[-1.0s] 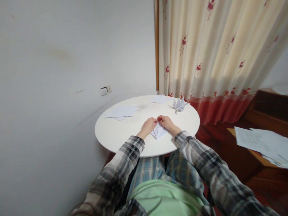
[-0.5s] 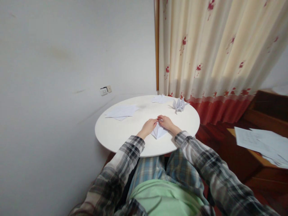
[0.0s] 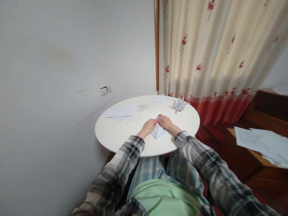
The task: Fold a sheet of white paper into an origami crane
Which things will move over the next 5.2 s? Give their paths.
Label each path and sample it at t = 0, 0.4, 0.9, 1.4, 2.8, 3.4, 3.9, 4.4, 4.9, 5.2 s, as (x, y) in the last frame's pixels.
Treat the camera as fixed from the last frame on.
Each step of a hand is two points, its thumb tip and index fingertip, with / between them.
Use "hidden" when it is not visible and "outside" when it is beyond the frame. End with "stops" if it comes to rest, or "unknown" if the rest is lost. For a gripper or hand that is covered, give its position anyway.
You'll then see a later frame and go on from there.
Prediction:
left hand: (156, 123)/(159, 122) (156, 123)/(159, 122) (156, 123)/(159, 122) (156, 123)/(159, 122) (155, 125)/(158, 122) (156, 124)/(159, 122) (157, 124)/(159, 122) (157, 124)/(157, 122) (159, 124)/(162, 124) (163, 128)/(163, 125)
right hand: (158, 121)/(159, 116) (158, 121)/(159, 118) (158, 121)/(158, 121) (158, 121)/(158, 120) (161, 121)/(158, 117) (160, 121)/(157, 119) (164, 120)/(163, 117) stops

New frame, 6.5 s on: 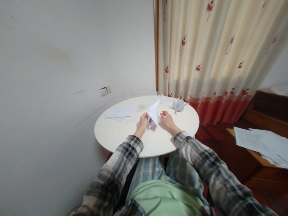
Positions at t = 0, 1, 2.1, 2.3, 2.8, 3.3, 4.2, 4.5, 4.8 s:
partly folded white paper: (153, 115) (157, 124) stops
left hand: (148, 115)/(151, 114) (153, 123)/(157, 119) (163, 132)/(161, 121) (163, 132)/(162, 121) (163, 132)/(162, 121) (162, 131)/(162, 121) (162, 128)/(162, 123) (161, 128)/(162, 124) (159, 124)/(159, 126)
right hand: (162, 114)/(162, 112) (161, 120)/(160, 115) (161, 121)/(157, 120) (161, 121)/(157, 120) (161, 121)/(157, 120) (161, 121)/(157, 120) (161, 121)/(157, 120) (161, 121)/(157, 120) (159, 118)/(157, 120)

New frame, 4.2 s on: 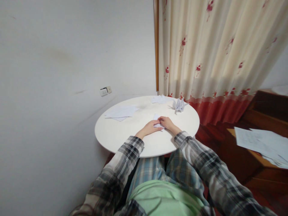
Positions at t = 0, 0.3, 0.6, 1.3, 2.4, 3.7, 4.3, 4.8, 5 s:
left hand: (163, 129)/(163, 123) (162, 128)/(163, 124) (159, 124)/(160, 126) (152, 119)/(151, 121) (156, 121)/(157, 123) (155, 123)/(159, 121) (155, 124)/(159, 122) (158, 125)/(158, 123) (157, 125)/(159, 122)

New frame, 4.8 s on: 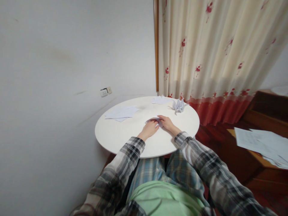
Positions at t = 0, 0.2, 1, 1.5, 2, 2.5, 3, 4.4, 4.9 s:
left hand: (158, 125)/(159, 124) (158, 126)/(159, 123) (159, 126)/(158, 122) (159, 125)/(158, 121) (159, 125)/(158, 120) (155, 124)/(154, 119) (153, 123)/(152, 118) (156, 124)/(158, 122) (158, 125)/(158, 122)

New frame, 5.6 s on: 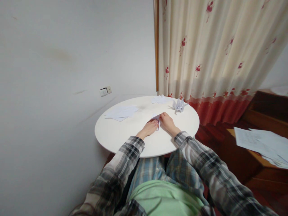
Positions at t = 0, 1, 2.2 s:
right hand: (161, 118)/(160, 119) (161, 120)/(159, 119) (159, 122)/(159, 111)

